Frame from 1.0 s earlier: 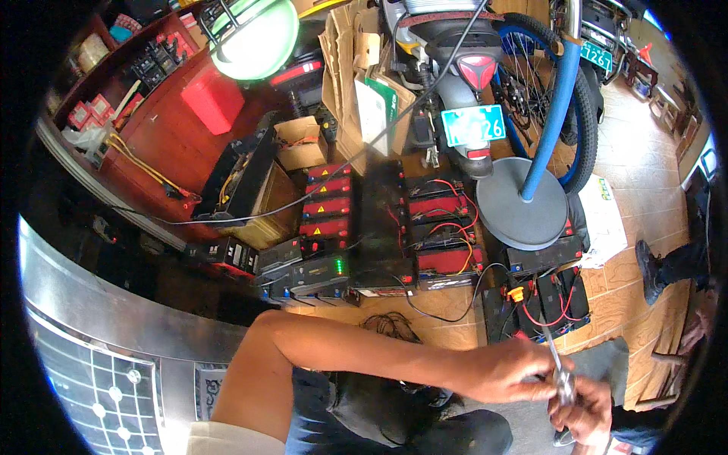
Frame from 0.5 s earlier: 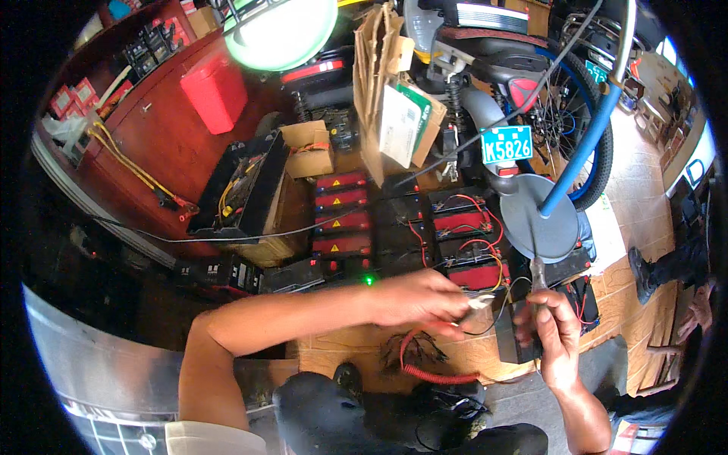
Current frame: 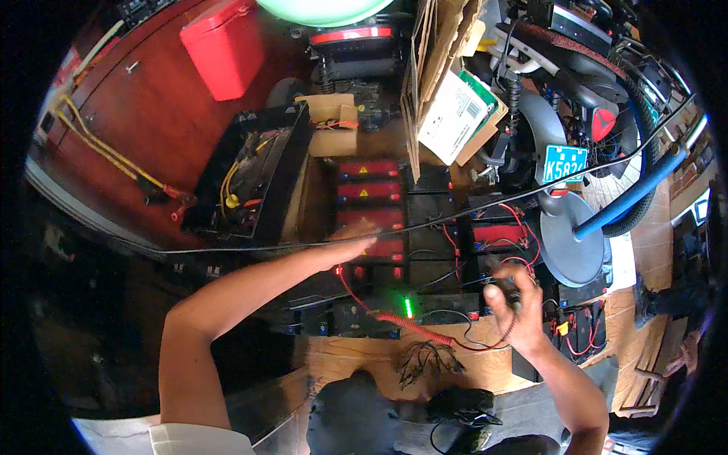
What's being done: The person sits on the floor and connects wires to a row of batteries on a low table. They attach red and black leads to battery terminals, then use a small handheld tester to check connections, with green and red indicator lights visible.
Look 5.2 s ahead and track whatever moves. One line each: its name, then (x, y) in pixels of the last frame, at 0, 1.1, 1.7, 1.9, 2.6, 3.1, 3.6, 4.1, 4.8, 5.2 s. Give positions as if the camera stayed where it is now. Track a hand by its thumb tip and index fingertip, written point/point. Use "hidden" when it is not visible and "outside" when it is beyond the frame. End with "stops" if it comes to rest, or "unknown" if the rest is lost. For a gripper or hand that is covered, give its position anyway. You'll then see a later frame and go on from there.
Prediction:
pen-style voltage tester: (504, 288) (435, 275) (440, 276) (441, 278) (441, 280) (441, 280) (440, 280) (442, 261) (435, 256) (431, 252)
red coiled test lead with clip: (392, 320) (357, 300) (357, 300) (358, 300) (357, 300) (357, 300) (356, 300) (355, 288) (368, 272) (366, 270)
left hand: (370, 243)/(374, 237) (330, 258)/(328, 254) (333, 257)/(334, 254) (330, 259)/(327, 260) (328, 258)/(326, 258) (332, 257)/(330, 257) (327, 259)/(327, 257) (331, 232)/(329, 232) (333, 227)/(331, 229) (335, 227)/(331, 229)
right hand: (484, 291)/(497, 274) (429, 282)/(432, 267) (433, 285)/(436, 269) (435, 288)/(435, 270) (434, 290)/(436, 273) (435, 291)/(435, 272) (435, 291)/(435, 273) (431, 269)/(436, 250) (426, 262)/(433, 244) (425, 259)/(430, 242)

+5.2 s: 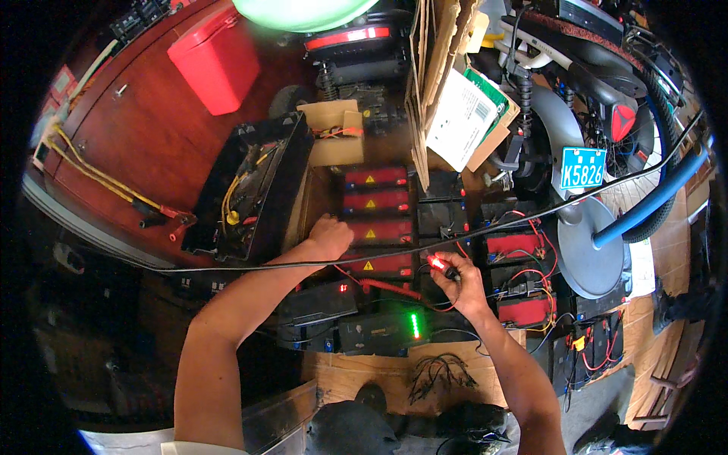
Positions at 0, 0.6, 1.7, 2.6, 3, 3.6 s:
pen-style voltage tester: (441, 266) (444, 269) (444, 267) (434, 240) (438, 235) (441, 238)
red coiled test lead with clip: (375, 283) (377, 284) (379, 284) (368, 254) (367, 261) (368, 261)
left hand: (342, 240)/(338, 241) (342, 241)/(340, 243) (344, 242)/(341, 243) (341, 205)/(339, 207) (344, 208)/(342, 208) (347, 209)/(345, 210)
right hand: (435, 274)/(440, 256) (437, 276)/(440, 257) (438, 274)/(442, 257) (426, 247)/(433, 231) (427, 239)/(431, 224) (430, 240)/(434, 228)

